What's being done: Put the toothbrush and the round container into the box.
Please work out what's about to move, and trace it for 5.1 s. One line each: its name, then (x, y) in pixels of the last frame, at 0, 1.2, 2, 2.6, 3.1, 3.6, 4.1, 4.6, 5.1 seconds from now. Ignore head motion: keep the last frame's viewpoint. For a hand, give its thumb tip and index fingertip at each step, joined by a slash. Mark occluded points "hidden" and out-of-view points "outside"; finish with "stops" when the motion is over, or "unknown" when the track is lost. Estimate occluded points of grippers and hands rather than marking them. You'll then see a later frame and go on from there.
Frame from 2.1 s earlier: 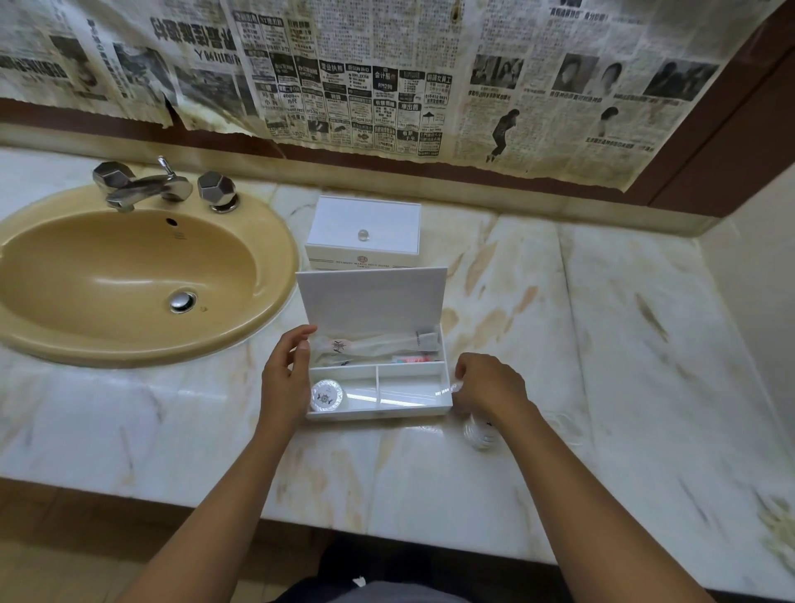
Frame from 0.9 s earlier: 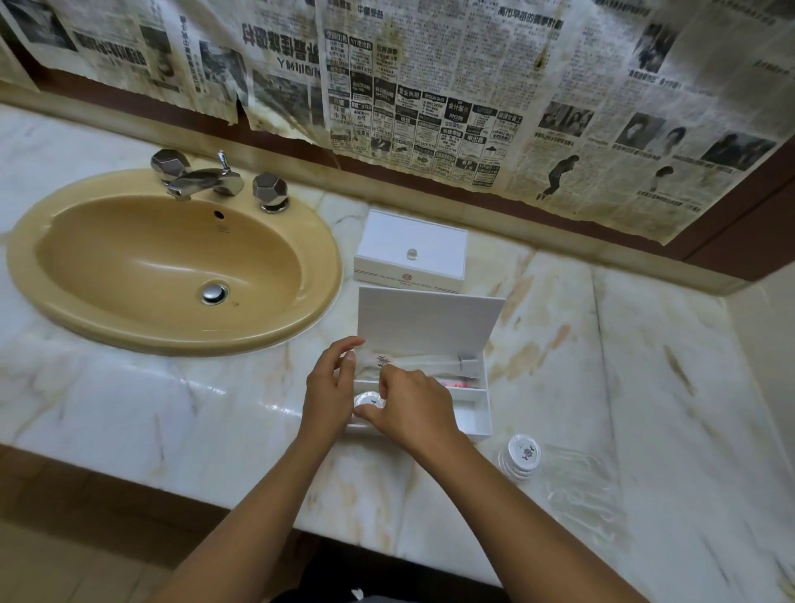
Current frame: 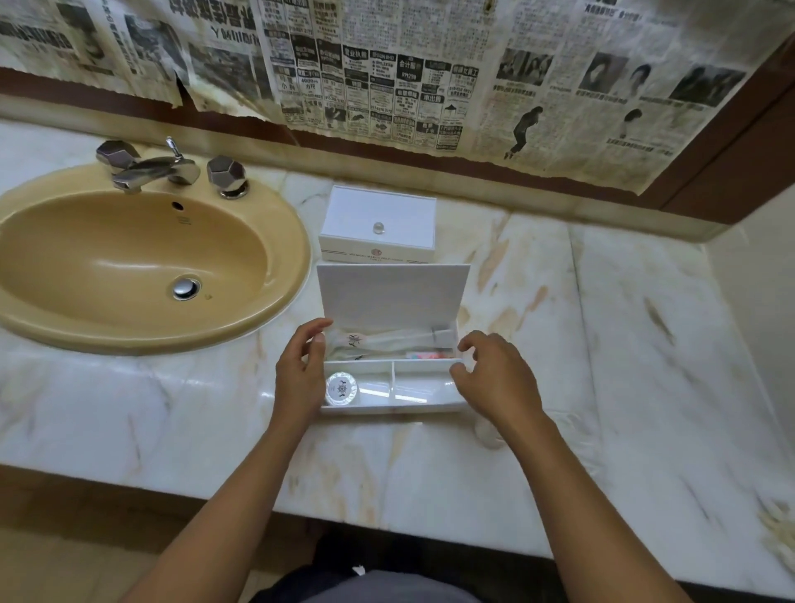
round white container: hidden (475, 392) (442, 348) hidden hidden hidden (377, 392) stops
round white container: hidden hidden hidden (483, 389) (483, 389) (483, 389) (482, 386) (482, 383) (456, 343)
right hand: (458, 361)/(462, 345) (467, 406)/(466, 381) (423, 353)/(433, 327) (370, 377)/(364, 363) (371, 373)/(361, 357) (369, 384)/(366, 371) (442, 332)/(436, 330) (470, 388)/(475, 367) (438, 344)/(451, 322)

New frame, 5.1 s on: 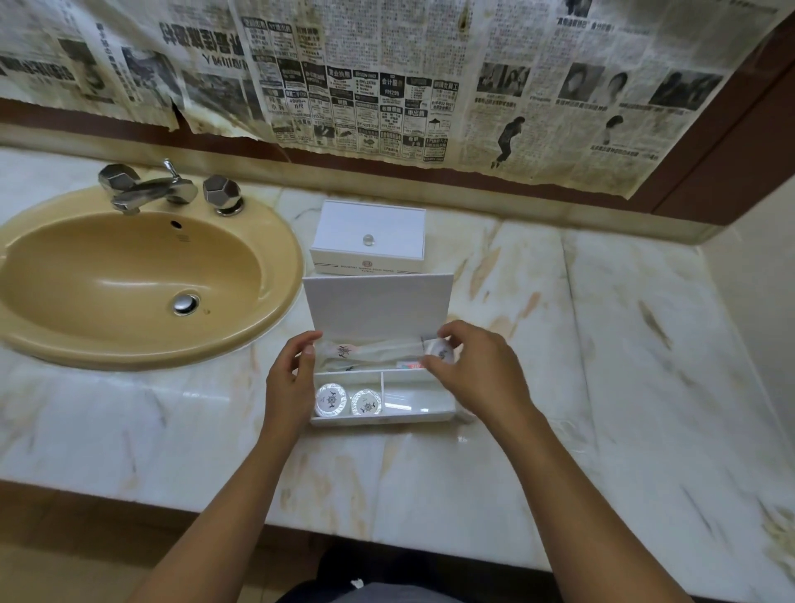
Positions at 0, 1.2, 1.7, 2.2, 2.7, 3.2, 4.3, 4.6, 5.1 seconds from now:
round white container: (441, 352) hidden (365, 402) (365, 402) (365, 402) hidden hidden hidden hidden
round white container: hidden (469, 400) (468, 396) (467, 391) (469, 370) (362, 389) (357, 401) (365, 401) (365, 401)
right hand: (423, 353)/(437, 332) (373, 389)/(362, 379) (383, 343)/(381, 337) (462, 395)/(459, 369) (456, 374)/(461, 349) (346, 396)/(354, 369) (359, 390)/(362, 384) (415, 350)/(413, 334) (459, 400)/(459, 375)

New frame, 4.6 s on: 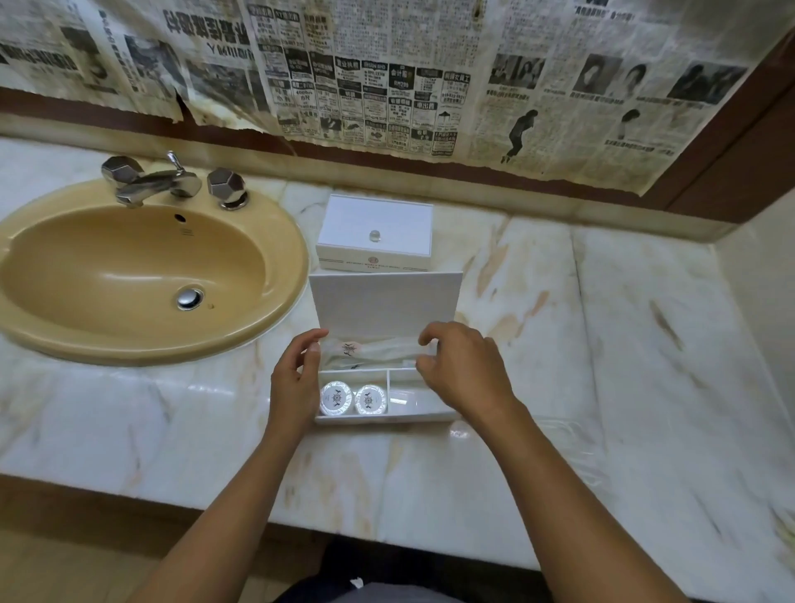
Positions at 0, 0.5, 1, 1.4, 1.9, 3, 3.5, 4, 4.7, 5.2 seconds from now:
round white container: (473, 398) (470, 392) (477, 359) (372, 385) (359, 398) (370, 399) (370, 399) (370, 399) hidden hidden
round white container: hidden hidden (475, 404) (475, 404) (475, 404) (475, 404) (473, 390) (417, 351) (361, 397) (365, 398)
right hand: (422, 349)/(420, 333) (466, 400)/(466, 374) (467, 361)/(477, 340) (357, 388)/(368, 365) (367, 390)/(369, 377) (478, 379)/(471, 356) (471, 396)/(471, 377) (403, 356)/(418, 336) (354, 393)/(375, 374) (366, 390)/(371, 384)

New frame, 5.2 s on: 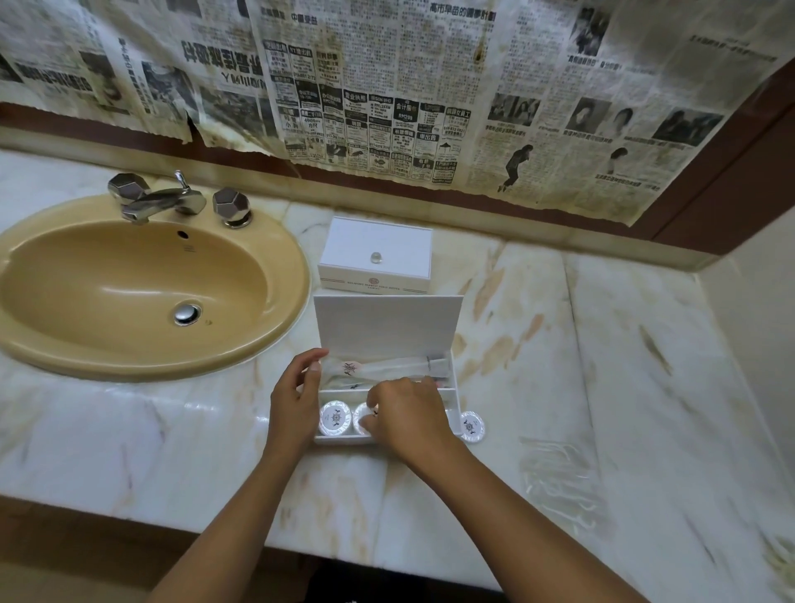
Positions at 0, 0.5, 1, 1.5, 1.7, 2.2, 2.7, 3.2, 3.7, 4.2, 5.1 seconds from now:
round white container: (471, 426) (471, 426) (470, 410) (423, 366) (371, 402) (365, 415) stops
pile of clear plastic packets: (562, 484) (562, 484) (562, 484) (562, 484) (562, 484) (562, 484) (562, 484) (564, 498) (498, 465) (497, 450) (497, 450)
small clear plastic packet: hidden hidden hidden hidden hidden hidden hidden hidden hidden (465, 407) (403, 411)
right hand: (366, 410)/(370, 404) (469, 389)/(466, 371) (466, 412)/(469, 396) (403, 371)/(415, 348) (361, 404)/(368, 378) (361, 411)/(365, 402) (444, 405)/(454, 390) (514, 459)/(540, 432) (480, 402)/(478, 384) (485, 405)/(471, 388) (432, 402)/(419, 397)

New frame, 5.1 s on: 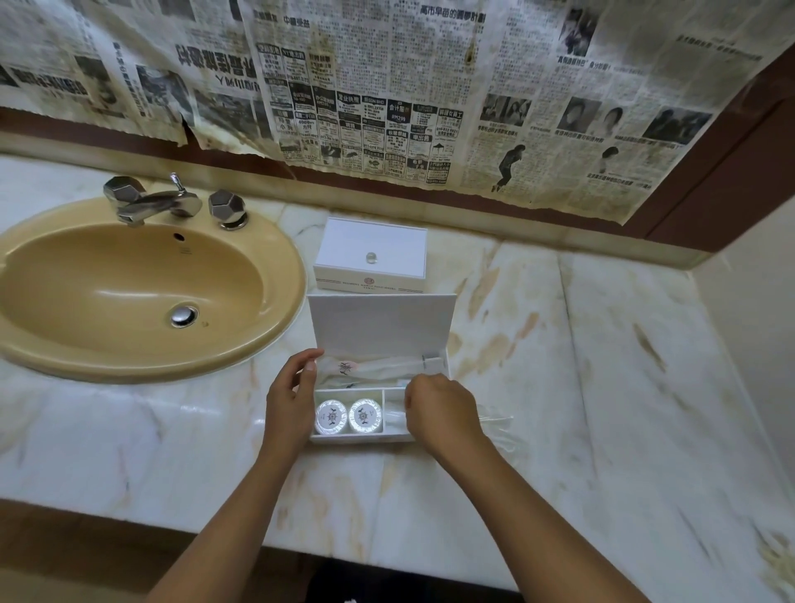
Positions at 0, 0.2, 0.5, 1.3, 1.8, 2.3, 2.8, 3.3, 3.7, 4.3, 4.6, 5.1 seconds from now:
small clear plastic packet: (399, 410) (396, 413) (394, 415) (415, 416) (415, 416) (415, 416) hidden hidden hidden hidden hidden hidden
small clear plastic packet: hidden hidden hidden hidden (467, 408) (429, 373) (394, 412) (411, 415) (411, 415) (411, 415) (411, 415) hidden
small clear plastic packet: hidden hidden hidden hidden hidden hidden hidden hidden hidden (482, 409) (434, 384) (396, 415)
right hand: (428, 401)/(414, 396) (425, 399)/(413, 391) (420, 406)/(413, 405) (466, 366)/(455, 359) (486, 398)/(467, 396) (449, 357)/(437, 360) (414, 408)/(402, 401) (417, 388)/(407, 394) (490, 408)/(481, 395) (498, 401)/(483, 404) (441, 373)/(437, 379) (417, 415)/(408, 426)

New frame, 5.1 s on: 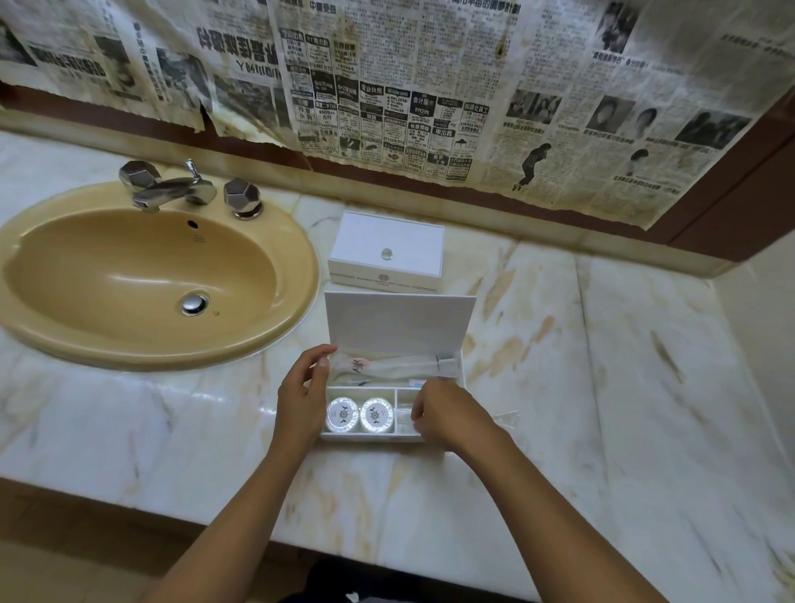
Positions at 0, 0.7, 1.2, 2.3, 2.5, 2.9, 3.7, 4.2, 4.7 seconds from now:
small clear plastic packet: (407, 415) (428, 417) (428, 417) hidden hidden hidden hidden hidden hidden
small clear plastic packet: hidden hidden (475, 415) (408, 413) (409, 415) (408, 416) (425, 416) (425, 416) hidden
small clear plastic packet: hidden hidden hidden hidden hidden hidden (481, 415) (435, 385) (409, 413)
right hand: (430, 417)/(420, 427) (476, 377)/(467, 385) (501, 412)/(478, 405) (435, 414)/(420, 409) (432, 408)/(421, 400) (424, 396)/(421, 401) (504, 412)/(485, 413) (448, 371)/(439, 374) (433, 405)/(421, 398)

